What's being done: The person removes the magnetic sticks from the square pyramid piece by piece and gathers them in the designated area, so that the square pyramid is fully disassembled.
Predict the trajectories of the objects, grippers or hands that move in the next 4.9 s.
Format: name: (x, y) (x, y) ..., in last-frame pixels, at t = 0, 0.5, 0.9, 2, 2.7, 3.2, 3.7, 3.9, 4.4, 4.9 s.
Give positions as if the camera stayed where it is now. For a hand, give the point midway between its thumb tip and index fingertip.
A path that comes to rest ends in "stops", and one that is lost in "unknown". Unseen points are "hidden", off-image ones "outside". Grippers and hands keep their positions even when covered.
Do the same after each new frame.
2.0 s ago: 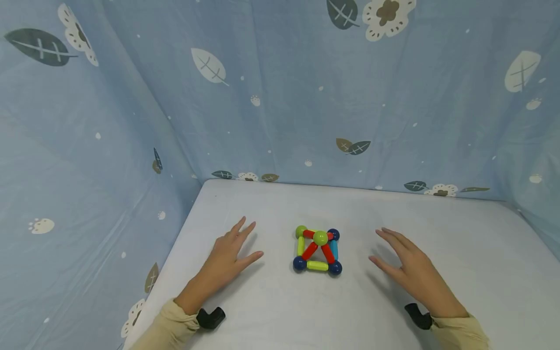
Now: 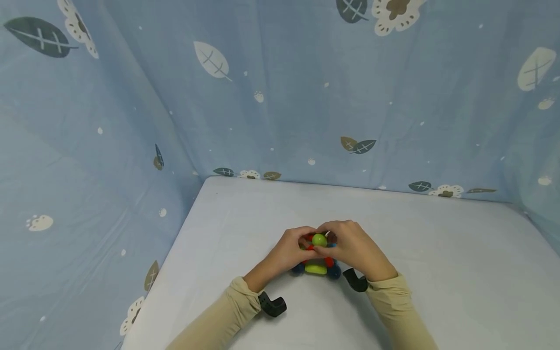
green magnetic ball: (319, 240) (320, 240) (322, 239) (347, 215) stops
left hand: (322, 245) (322, 246) (322, 246) (322, 245) (322, 245) (322, 246) (322, 245) (322, 245) (321, 246) (314, 236)
right hand: (314, 245) (316, 245) (316, 242) (345, 214) (345, 216) (345, 216) (345, 216) (345, 216) (346, 218) (351, 216)

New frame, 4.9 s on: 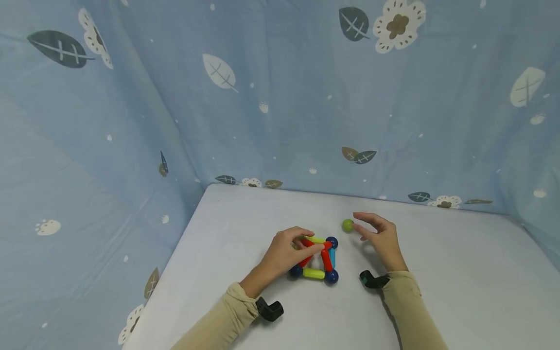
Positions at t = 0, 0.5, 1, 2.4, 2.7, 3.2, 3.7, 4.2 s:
red magnetic stick: (307, 243) (307, 244) (307, 241) (297, 227) (281, 226) (266, 231) stops
left hand: (316, 243) (309, 246) (308, 245) (297, 232) (280, 230) (265, 234) (264, 235) (271, 231)
right hand: (352, 223) (330, 248) stops

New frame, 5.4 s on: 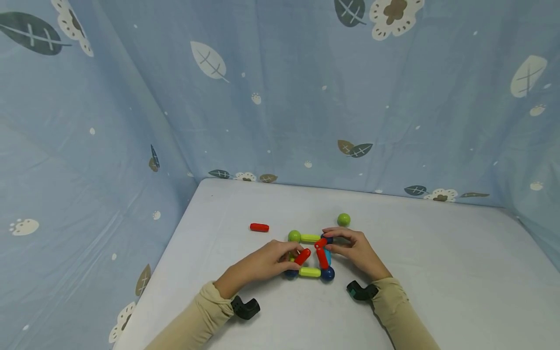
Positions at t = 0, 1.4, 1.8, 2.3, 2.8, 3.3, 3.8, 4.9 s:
red magnetic stick: (302, 257) (293, 246) (258, 237) (246, 237) stops
left hand: (301, 266) (291, 252) (255, 243) (242, 241) (243, 241) (251, 238) (306, 243) (321, 242)

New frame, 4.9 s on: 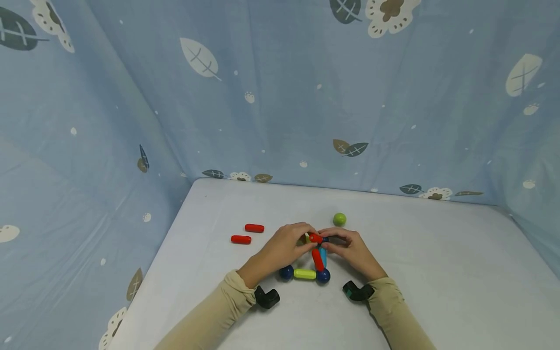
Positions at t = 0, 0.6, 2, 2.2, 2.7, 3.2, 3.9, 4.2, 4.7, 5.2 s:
red magnetic stick: (315, 238) (314, 237) (308, 229) (303, 231) (251, 240) (226, 248) (225, 251) stops
left hand: (317, 243) (315, 242) (309, 232) (304, 234) (251, 244) (223, 253) (223, 256) (223, 256) (225, 257) (245, 256)

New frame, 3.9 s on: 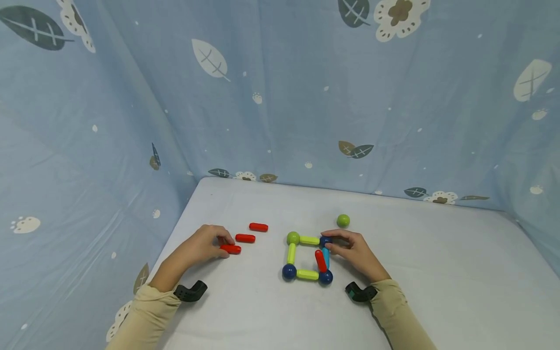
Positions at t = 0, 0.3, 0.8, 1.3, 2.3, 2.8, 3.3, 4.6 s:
red magnetic stick: (320, 262) (320, 262) (320, 262) (320, 262) (321, 261) (314, 267) (289, 239) hidden
left hand: (227, 254) (228, 254) (229, 255) (249, 254) (325, 267) (315, 275) (288, 245) (289, 241)
right hand: (323, 243) (323, 243) (323, 243) (323, 243) (324, 280) stops

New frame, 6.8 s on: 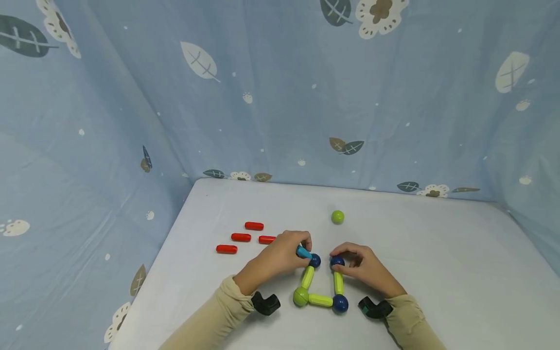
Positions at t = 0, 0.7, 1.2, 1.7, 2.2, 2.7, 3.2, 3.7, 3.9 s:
light blue magnetic stick: (304, 254) (298, 260) (290, 260) (264, 253) stops
left hand: (308, 261) (305, 267) (295, 266) (269, 259) (269, 256) (277, 257) (309, 283) stops
right hand: (331, 264) (312, 263) (312, 265) unknown

